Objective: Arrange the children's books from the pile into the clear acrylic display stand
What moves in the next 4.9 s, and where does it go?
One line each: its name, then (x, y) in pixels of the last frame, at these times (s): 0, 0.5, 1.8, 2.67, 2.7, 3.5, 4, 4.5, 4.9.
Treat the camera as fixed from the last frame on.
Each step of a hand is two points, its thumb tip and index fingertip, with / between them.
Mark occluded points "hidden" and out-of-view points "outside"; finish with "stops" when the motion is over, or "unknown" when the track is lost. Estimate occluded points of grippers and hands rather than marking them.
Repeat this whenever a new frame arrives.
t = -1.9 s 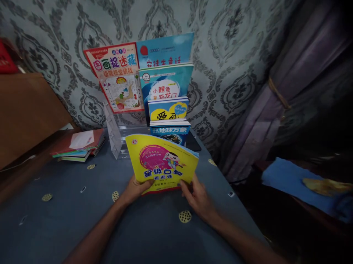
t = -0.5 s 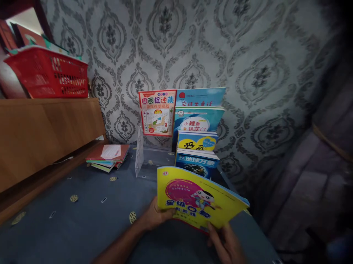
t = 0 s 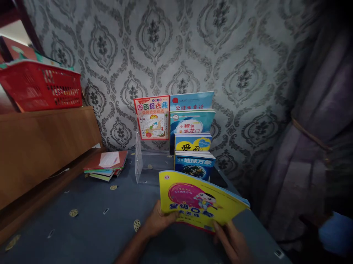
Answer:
yellow math workbook: (196, 200) (190, 194) (156, 172) (143, 112) (144, 110) (147, 106) (148, 109) (150, 116) (151, 118)
left hand: (180, 212)/(182, 205) (167, 199)/(171, 195) (141, 174)/(143, 172) (127, 123)/(126, 126) (126, 121)/(126, 123) (132, 116)/(134, 116) (134, 119)/(136, 119) (136, 123)/(137, 123) (139, 125)/(138, 124)
right hand: (214, 223)/(214, 233) (211, 211)/(208, 219) (172, 174)/(173, 176) (165, 117)/(164, 118) (165, 113)/(163, 114) (165, 100)/(162, 99) (163, 104)/(163, 106) (167, 100)/(164, 97) (168, 97)/(165, 95)

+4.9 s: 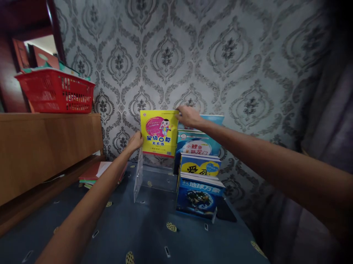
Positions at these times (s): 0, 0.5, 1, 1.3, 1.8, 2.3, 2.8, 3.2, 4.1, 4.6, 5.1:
left hand: (144, 138)/(143, 136) (146, 134)/(148, 133) (146, 133)/(147, 133) (146, 134)/(147, 133) (145, 131)/(147, 132) (139, 134)/(139, 137) (126, 170)/(126, 173) (140, 138)/(136, 136) (154, 127)/(151, 127) (150, 126)/(149, 127) (150, 126)/(150, 128)
right hand: (177, 115)/(175, 112) (175, 117)/(174, 118) (174, 118)/(174, 119) (175, 118)/(174, 119) (173, 116)/(172, 116) (168, 130)/(160, 128) outside (183, 149)/(172, 143) (193, 120)/(184, 116) (180, 112)/(179, 111) (180, 112)/(177, 113)

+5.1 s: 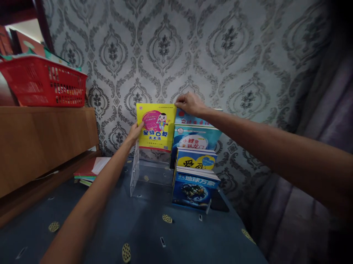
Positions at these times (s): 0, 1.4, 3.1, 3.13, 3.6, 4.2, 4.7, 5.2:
left hand: (146, 120)/(146, 122) (147, 136)/(146, 133) (147, 132)/(146, 134) (147, 132)/(146, 134) (146, 133)/(142, 131) (140, 136)/(136, 132) (119, 178)/(115, 168) (111, 179)/(113, 171)
right hand: (176, 105)/(174, 107) (176, 104)/(174, 108) (173, 108)/(176, 109) (173, 109)/(176, 109) (178, 103)/(179, 109) (181, 106)/(176, 108) (156, 251)/(149, 245) (156, 251)/(149, 248)

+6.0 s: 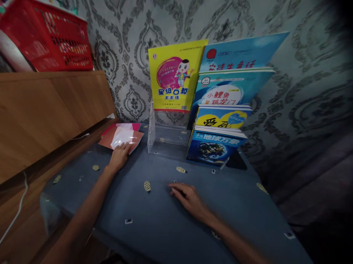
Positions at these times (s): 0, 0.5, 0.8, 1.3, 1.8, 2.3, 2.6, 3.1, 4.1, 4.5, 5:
red-brown hidden-picture book: (122, 138) (121, 161) (124, 166) (124, 169) (150, 186) (199, 211) (198, 211) (198, 215) (198, 216) (198, 216) (193, 214)
left hand: (125, 153)/(132, 145) (126, 181)/(131, 170) (118, 161)/(118, 154) (117, 159)/(113, 153) (131, 174)/(128, 166) (161, 186)/(160, 186) (161, 187)/(163, 184) (162, 188)/(163, 185) (173, 194)/(173, 182) (172, 194)/(172, 184) outside/(189, 247)
right hand: (172, 188)/(165, 187) (172, 189)/(165, 187) (172, 189)/(164, 187) (172, 190)/(166, 187) (171, 200)/(164, 195) (165, 210)/(165, 211) (166, 208)/(161, 195) (195, 206)/(196, 187) (203, 209)/(203, 189) (211, 223)/(208, 201) (182, 248)/(169, 222)

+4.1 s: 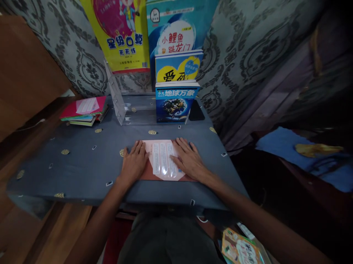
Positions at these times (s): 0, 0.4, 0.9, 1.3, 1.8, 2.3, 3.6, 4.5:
red-brown hidden-picture book: (163, 159) (163, 159) (160, 159) (160, 157) (161, 159) (163, 159) (170, 188) (156, 139)
left hand: (147, 152)/(146, 143) (145, 152)/(146, 145) (155, 195)/(161, 182) (154, 196)/(160, 185) (153, 193)/(160, 179) (153, 192)/(160, 179) (155, 197)/(163, 184) (130, 141)/(132, 145)
right hand: (172, 156)/(172, 142) (177, 163)/(176, 149) (153, 184)/(143, 172) (133, 189)/(124, 178) (141, 157)/(137, 147) (171, 153)/(167, 141) (191, 216)/(181, 203) (173, 149)/(172, 152)

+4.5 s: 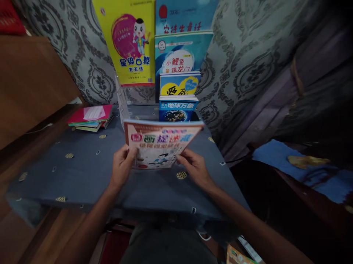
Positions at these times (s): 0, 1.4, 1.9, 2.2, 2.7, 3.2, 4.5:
red-brown hidden-picture book: (160, 145) (161, 160) (161, 161) (162, 160) (162, 160) (162, 161) (160, 159)
left hand: (137, 145)/(138, 150) (140, 137)/(145, 133) (140, 138)/(145, 132) (143, 138)/(146, 133) (143, 139)/(146, 134) (161, 140)/(164, 140) (161, 141)/(164, 141)
right hand: (175, 155)/(174, 159) (149, 157)/(144, 157) (145, 145)/(142, 143) (149, 144)/(146, 139) (171, 143)/(167, 140) (174, 142)/(167, 139) (184, 197)/(172, 187)

